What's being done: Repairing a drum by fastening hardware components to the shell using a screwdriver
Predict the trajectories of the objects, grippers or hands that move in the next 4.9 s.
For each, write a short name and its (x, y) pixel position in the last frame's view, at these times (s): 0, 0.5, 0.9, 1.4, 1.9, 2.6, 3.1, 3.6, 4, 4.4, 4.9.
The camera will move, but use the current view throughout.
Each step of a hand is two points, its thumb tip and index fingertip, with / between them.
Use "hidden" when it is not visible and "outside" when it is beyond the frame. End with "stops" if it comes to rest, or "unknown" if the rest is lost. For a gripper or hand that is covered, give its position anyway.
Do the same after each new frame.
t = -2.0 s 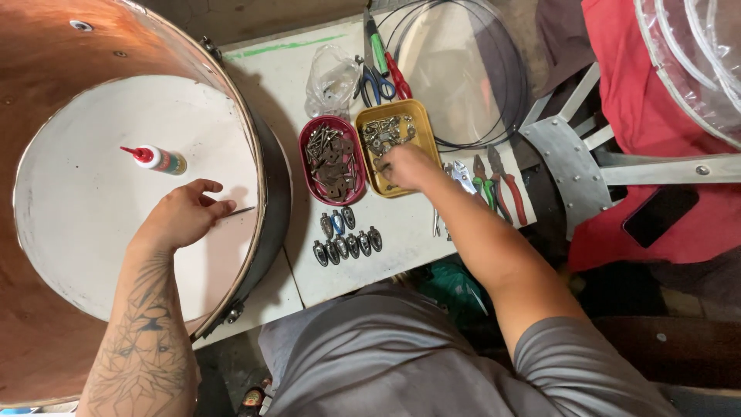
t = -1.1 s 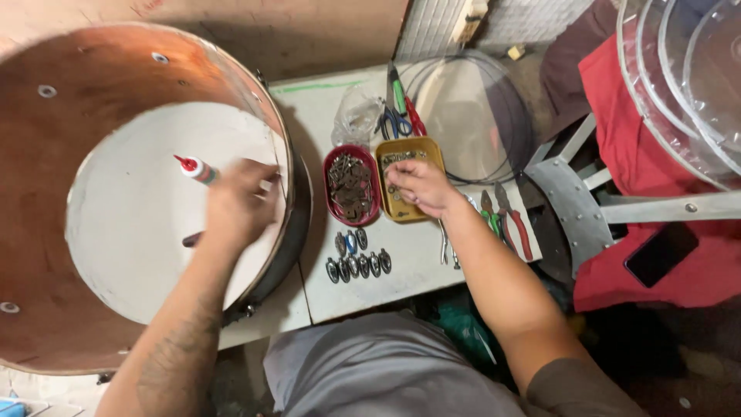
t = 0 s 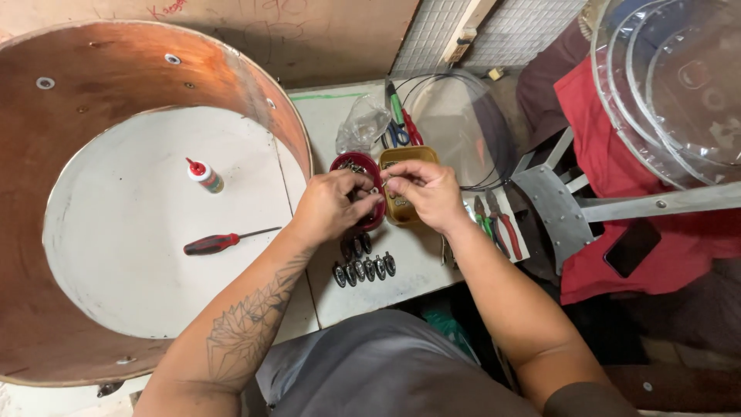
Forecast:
small metal screw: (381, 181) (373, 190) (373, 191) (372, 189) (371, 194) (319, 152) (321, 152) (322, 152) (323, 152) (341, 156) (355, 167)
round metal washer: hidden hidden hidden hidden hidden hidden hidden hidden (368, 120) (345, 156) (357, 168)
left hand: (380, 197)/(371, 187) (375, 196)/(368, 188) (373, 194)/(365, 187) (376, 193)/(368, 187) (376, 193)/(370, 185) (327, 153)/(321, 150) (316, 149)/(311, 144) (319, 151)/(313, 147) (327, 155)/(324, 149) (342, 162)/(341, 154) (355, 171)/(352, 156)
right hand: (388, 181)/(388, 167) (376, 189)/(377, 176) (376, 190)/(378, 179) (385, 188)/(374, 179) (373, 199)/(370, 175) (395, 137)/(385, 133) (355, 146)/(354, 146) (360, 143)/(361, 143) (369, 120)/(367, 118) (350, 148)/(347, 139) (358, 169)/(353, 158)

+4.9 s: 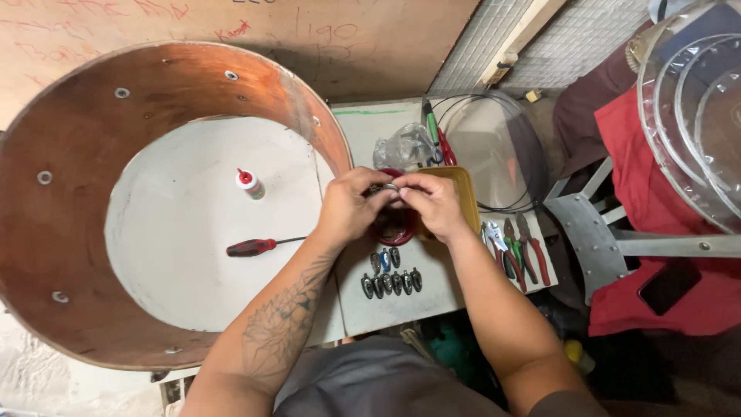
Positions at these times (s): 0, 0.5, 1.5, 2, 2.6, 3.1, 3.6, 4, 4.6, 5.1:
red and black screwdriver: (266, 244) (266, 244) (258, 275) (280, 278) stops
small white bottle with red nozzle: (250, 184) (250, 184) (250, 184) (250, 184) (246, 182) (244, 186) (306, 218) (315, 232) (314, 238) (313, 240)
chrome drum lug: (395, 256) (395, 256) (395, 256) (395, 256) (420, 258) (457, 275) (408, 255) (390, 251) (387, 257) (385, 258)
small metal screw: (390, 186) (349, 193) (284, 204) stops
round metal washer: (393, 188) (350, 195) (284, 205) stops
left hand: (394, 194)/(392, 181) (293, 196)/(294, 197) (243, 263)/(240, 252) (241, 231)/(223, 213) (259, 193)/(244, 174) (254, 196)/(243, 180) (294, 230)/(310, 198) (302, 235)/(321, 220) (304, 231)/(323, 225) (301, 232)/(322, 229)
right hand: (395, 192)/(392, 181) (445, 281)/(449, 262) (409, 278)/(411, 269) (400, 264)/(406, 258) (417, 267)/(421, 259) (465, 282)/(448, 264) (408, 271)/(406, 245) (384, 267)/(393, 241) (380, 272)/(389, 248) (379, 274)/(388, 249)

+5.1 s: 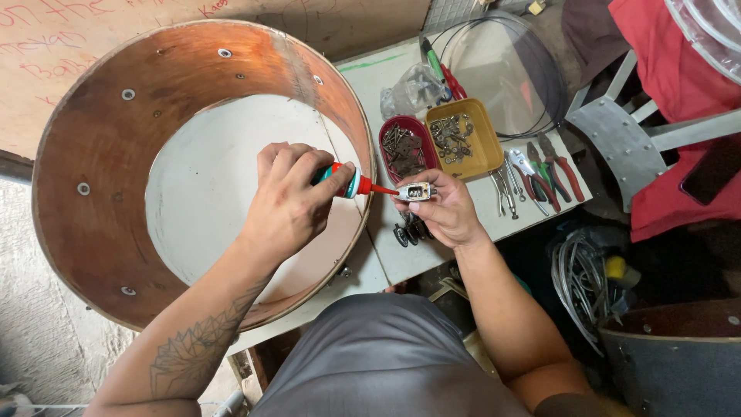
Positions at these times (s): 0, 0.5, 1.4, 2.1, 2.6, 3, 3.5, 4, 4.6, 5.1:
small white bottle with red nozzle: (343, 182) (320, 171) (249, 175) stops
chrome drum lug: (415, 192) (419, 188) (440, 203) (444, 224) (414, 220) (406, 217) (404, 218) (416, 208) (396, 162) (387, 159)
small metal screw: (304, 174) (304, 174) (304, 174) (332, 169) (355, 165) (367, 159) hidden hidden (361, 166) (364, 165)
round metal washer: (304, 175) (304, 175) (304, 175) hidden hidden hidden hidden hidden (363, 166) (365, 165)
left hand: (330, 177)/(350, 169) (321, 190)/(322, 154) (249, 211)/(238, 207) (310, 171)/(306, 169) (352, 163)/(354, 160) (362, 159)/(361, 159) (364, 162)/(365, 163) (388, 183)/(363, 140) (359, 162)/(361, 170) (359, 164)/(363, 171)
right hand: (411, 209)/(416, 184) (416, 205)/(420, 179) (439, 217)/(442, 196) (443, 238)/(447, 219) (414, 234)/(417, 215) (404, 231)/(407, 212) (401, 231)/(403, 213) (415, 221)/(418, 204) (392, 174)/(397, 154) (386, 171)/(387, 151)

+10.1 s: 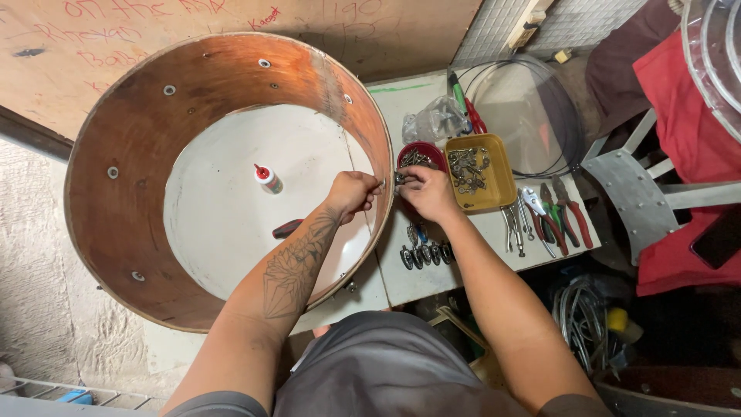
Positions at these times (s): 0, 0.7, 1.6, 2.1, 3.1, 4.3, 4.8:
red and black screwdriver: (292, 226) (292, 226) (328, 205) (333, 201) (331, 200) (328, 187) (331, 190)
left hand: (377, 183)/(379, 185) (379, 191)/(380, 185) (325, 212)/(325, 203) (329, 206)/(331, 200) (328, 210)/(329, 205) (323, 193)/(325, 190) (331, 197)/(332, 190)

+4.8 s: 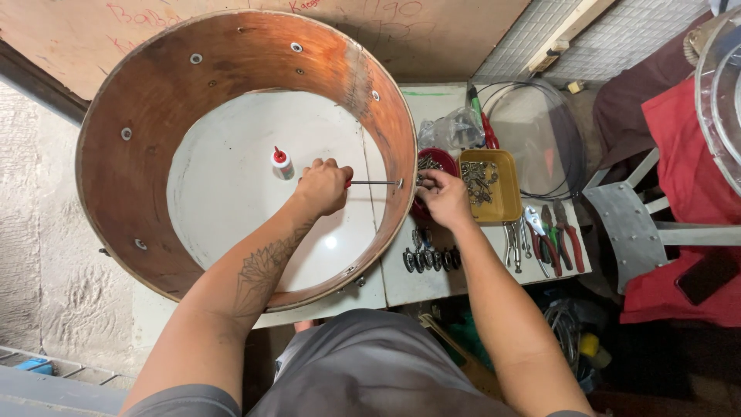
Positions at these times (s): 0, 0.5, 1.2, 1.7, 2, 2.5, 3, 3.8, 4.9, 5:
left hand: (345, 189)/(346, 182) (342, 189)/(341, 179) (348, 192)/(346, 167) (350, 190)/(347, 167) (345, 185)/(344, 178) (345, 186)/(344, 176) (343, 183)/(342, 173) (347, 186)/(344, 180) (345, 185)/(345, 177) (347, 184)/(345, 171)

